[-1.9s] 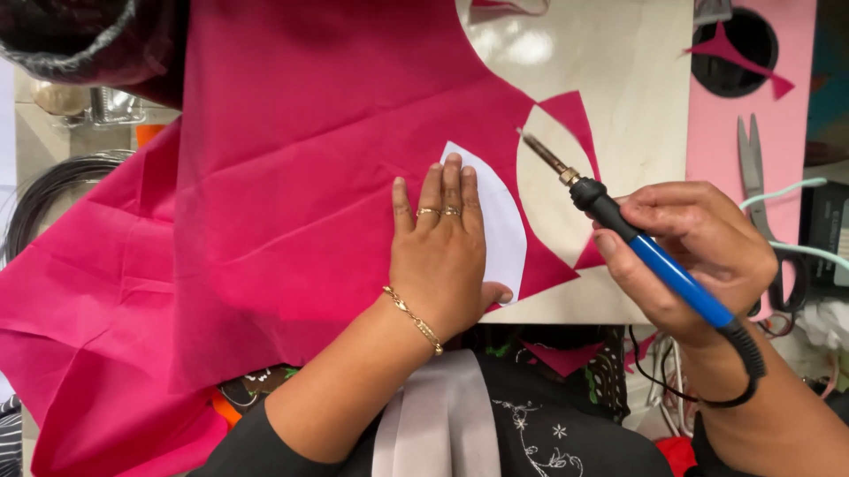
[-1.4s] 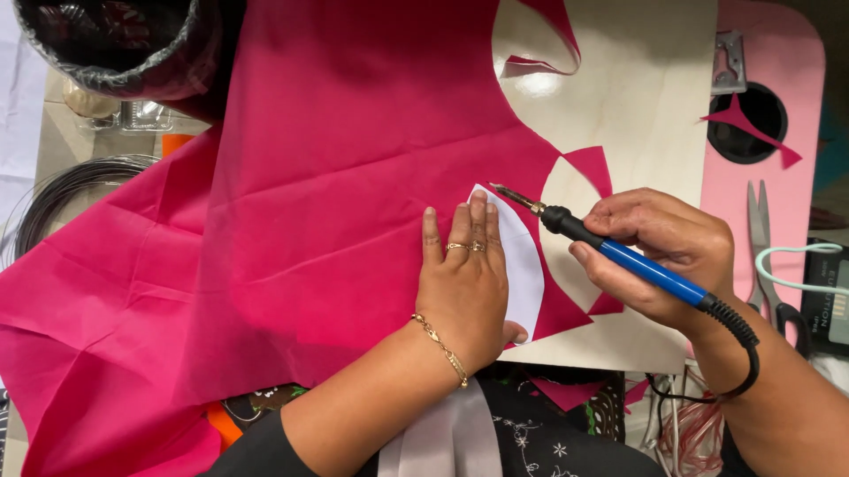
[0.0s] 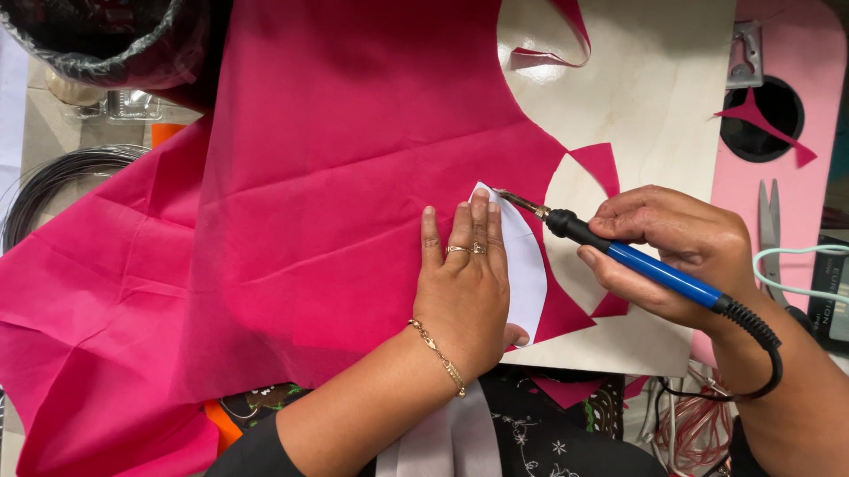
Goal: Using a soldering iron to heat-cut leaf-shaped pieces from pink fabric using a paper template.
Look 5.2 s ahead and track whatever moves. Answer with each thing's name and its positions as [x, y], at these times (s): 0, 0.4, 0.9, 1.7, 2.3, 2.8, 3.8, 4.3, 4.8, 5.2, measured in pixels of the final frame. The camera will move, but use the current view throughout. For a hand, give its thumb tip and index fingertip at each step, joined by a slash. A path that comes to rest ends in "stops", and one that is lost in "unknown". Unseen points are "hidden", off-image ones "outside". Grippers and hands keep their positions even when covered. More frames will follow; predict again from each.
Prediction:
blue soldering iron: [617, 252] [625, 259] [636, 277] [643, 300] [635, 338] [634, 357] [630, 398] [626, 419] [614, 438] [606, 454]
left hand: [524, 339]/[495, 205] [525, 338]/[495, 206] [525, 337]/[497, 206] [526, 339]/[509, 214] [525, 339]/[516, 220] [523, 340]/[520, 228] [523, 341]/[525, 238] stops
right hand: [579, 252]/[596, 233] [590, 258]/[606, 242] [600, 275]/[618, 257] [612, 297]/[628, 279] [603, 324]/[624, 312] [605, 341]/[625, 333] [601, 375]/[622, 372] [597, 395]/[619, 394] [587, 415]/[610, 416] [583, 429]/[604, 431]

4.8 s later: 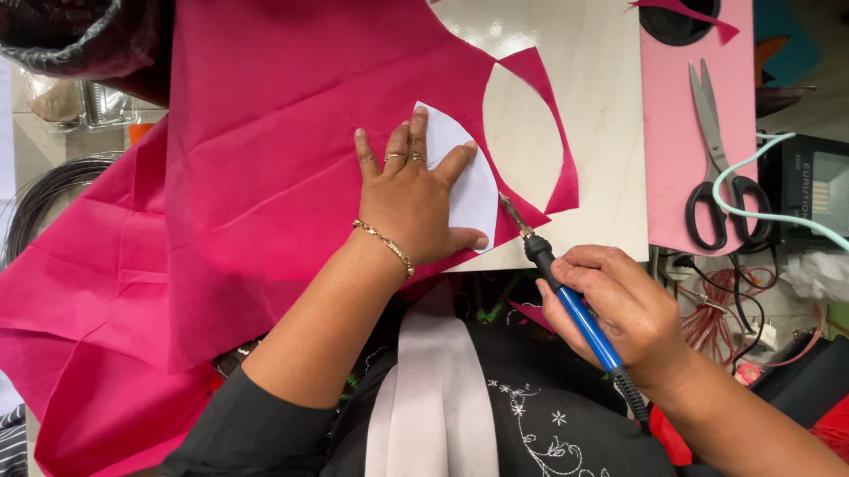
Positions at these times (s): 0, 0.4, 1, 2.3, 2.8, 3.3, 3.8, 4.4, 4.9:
blue soldering iron: [565, 293] [559, 310] [553, 331] [544, 365] [540, 372] [537, 374] [608, 288] [556, 185] [555, 179]
right hand: [539, 280]/[558, 272] [537, 294]/[554, 287] [532, 314]/[548, 306] [523, 349]/[538, 340] [520, 353]/[533, 347] [517, 357]/[531, 352] [584, 273]/[601, 277] [499, 215]/[539, 172] [500, 216]/[537, 167]

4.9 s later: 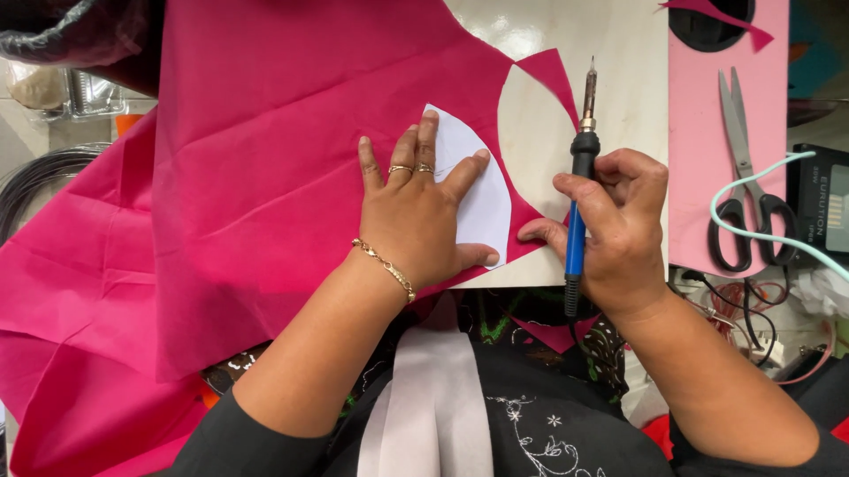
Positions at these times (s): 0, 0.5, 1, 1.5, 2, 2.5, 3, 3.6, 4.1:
blue soldering iron: [580, 192] [622, 200] [598, 172] [564, 139] [552, 132] [567, 138] [592, 158] [606, 185] [609, 211]
left hand: [499, 264]/[485, 153] [501, 265]/[475, 151] [500, 272]/[450, 129] [507, 268]/[451, 123] [507, 267]/[450, 121] [506, 266]/[450, 124] [506, 267]/[456, 124] [504, 271]/[469, 132] [503, 272]/[481, 147]
right hand: [518, 229]/[561, 178] [584, 200]/[600, 192] [558, 175]/[577, 150] [531, 147]/[542, 123] [518, 144]/[530, 116] [532, 150]/[544, 120] [557, 167]/[570, 137] [572, 194]/[582, 163] [573, 212]/[592, 185]

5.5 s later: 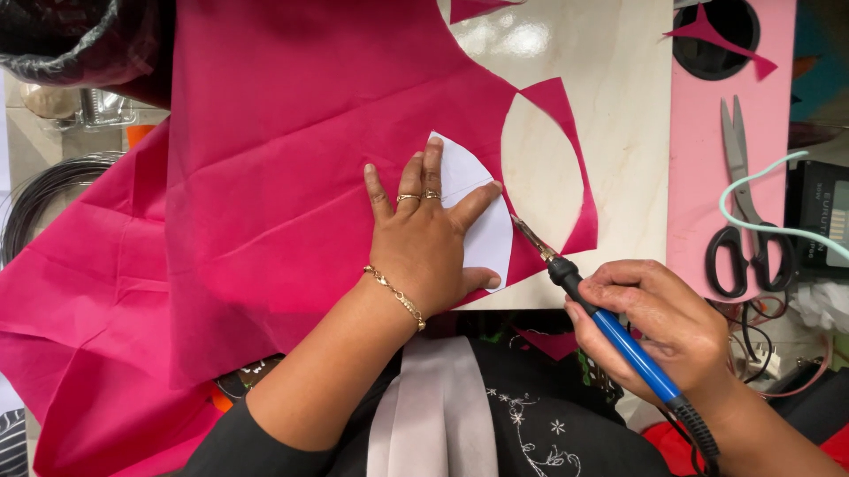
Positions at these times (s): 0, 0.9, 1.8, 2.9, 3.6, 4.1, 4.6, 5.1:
blue soldering iron: [601, 317] [583, 353] [570, 386] [561, 415] [629, 289] [575, 219] [586, 191] [634, 143]
left hand: [500, 287]/[496, 184] [498, 285]/[496, 184] [496, 286]/[494, 185] [494, 289]/[490, 188] [492, 287]/[480, 191] stops
right hand: [569, 304]/[582, 292] [554, 331]/[568, 324] [542, 358]/[557, 352] [534, 391]/[551, 391] [567, 291]/[605, 283] [518, 236]/[562, 199] [530, 215]/[574, 171] [566, 161]/[619, 128]

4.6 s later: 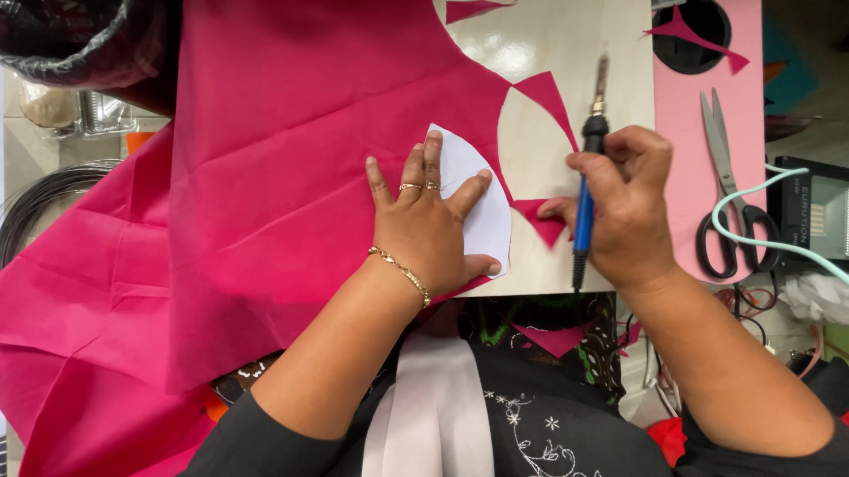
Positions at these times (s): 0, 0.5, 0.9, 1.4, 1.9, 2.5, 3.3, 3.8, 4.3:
blue soldering iron: [589, 172] [632, 124] [573, 102] [533, 87] [616, 142] [569, 138] [570, 143] [592, 163] [608, 191]
left hand: [501, 271]/[484, 175] [501, 272]/[486, 175] [503, 280]/[470, 164] [506, 282]/[474, 166] [488, 234]/[458, 156] [493, 238]/[457, 145] [494, 236]/[457, 147] [504, 253]/[457, 150] [503, 252]/[455, 149]
right hand: [536, 198]/[576, 153] [568, 145]/[618, 110] [507, 147]/[553, 94] [481, 128]/[516, 83] [574, 143]/[596, 114] [530, 152]/[537, 123] [531, 153]/[541, 132] [555, 173]/[563, 148] [573, 200]/[579, 175]

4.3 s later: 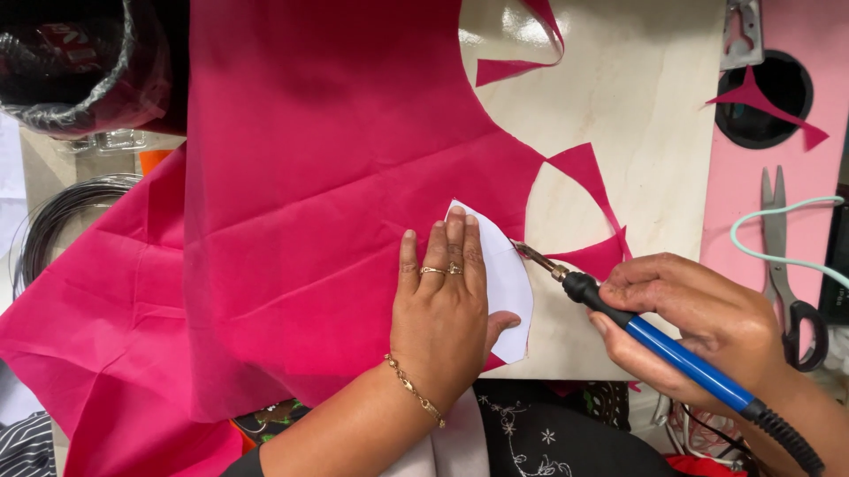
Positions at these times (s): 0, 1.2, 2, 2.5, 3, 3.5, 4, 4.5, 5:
blue soldering iron: [634, 325] [630, 235] [550, 140] [647, 245] [698, 393] [707, 397] [633, 225] [530, 182] [481, 205]
pink fabric sheet: [329, 225] [329, 225] [325, 229] [314, 245] [305, 263] [298, 243] [286, 249] stops
white leaf-shaped paper template: [497, 281] [497, 281] [497, 281] [497, 281] [484, 264] [492, 243] [479, 226] stops
left hand: [515, 321]/[470, 221] [512, 320]/[470, 221] [514, 321]/[471, 225] [482, 310]/[466, 222] [482, 292]/[477, 209] [485, 274]/[469, 205] [538, 309]/[487, 236] [506, 289]/[501, 236] [574, 323]/[498, 243]
right hand: [593, 323]/[603, 298] [561, 254]/[605, 216] [490, 178]/[529, 129] [576, 256]/[632, 244] [639, 373]/[681, 395] [656, 346]/[698, 357] [562, 194]/[589, 166] [477, 191]/[493, 187] [429, 222]/[448, 225]

